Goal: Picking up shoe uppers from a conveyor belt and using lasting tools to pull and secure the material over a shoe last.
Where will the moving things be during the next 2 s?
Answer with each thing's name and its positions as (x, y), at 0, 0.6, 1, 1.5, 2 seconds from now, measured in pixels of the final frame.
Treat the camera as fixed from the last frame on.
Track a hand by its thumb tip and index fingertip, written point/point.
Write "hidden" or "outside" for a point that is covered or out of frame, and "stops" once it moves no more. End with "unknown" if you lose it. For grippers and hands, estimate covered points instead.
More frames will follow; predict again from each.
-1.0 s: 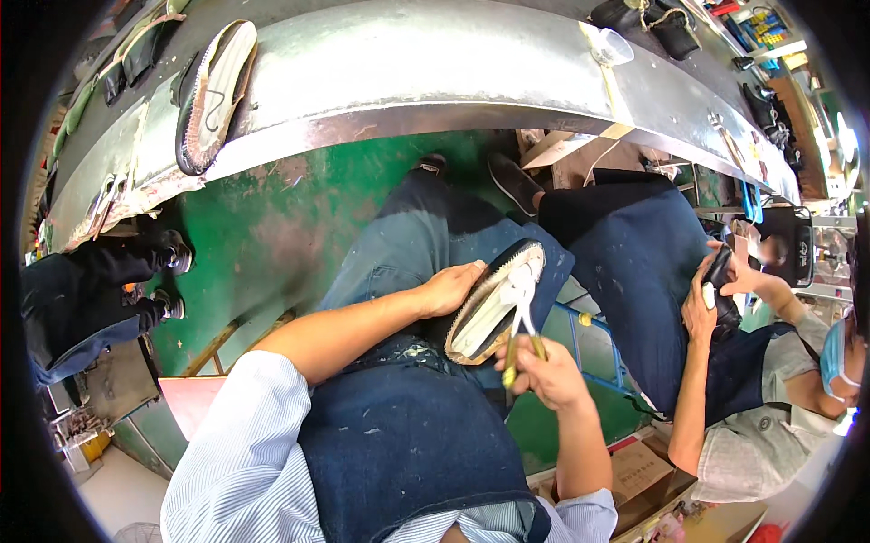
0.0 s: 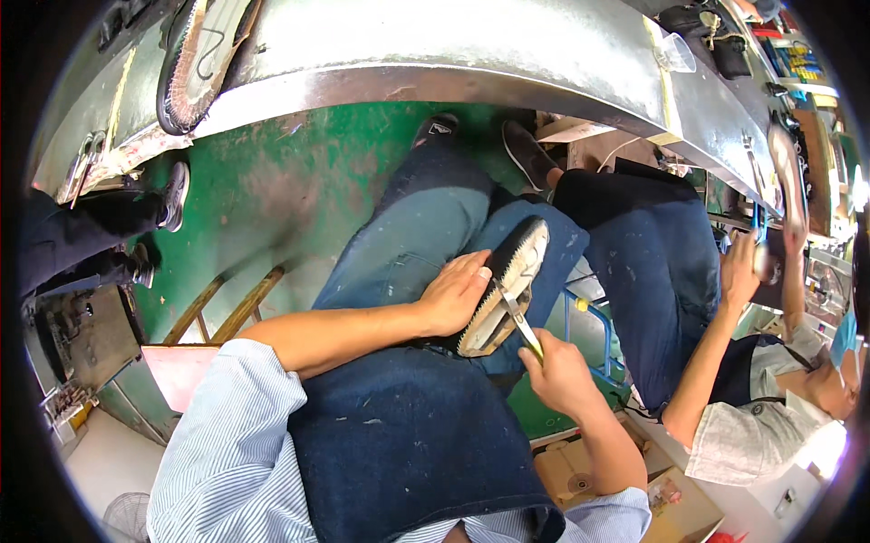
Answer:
lasting pliers with yellow-green handles: (521, 322) (536, 284) (520, 301) (548, 258) (524, 296)
left hand: (486, 275)/(485, 252) (494, 274)/(488, 220) (483, 277)/(507, 241) (489, 285)/(518, 258) (503, 281)/(492, 229)
right hand: (524, 355)/(531, 339) (545, 299)/(546, 280) (516, 325)/(497, 326) (544, 280)/(542, 297) (523, 318)/(528, 312)

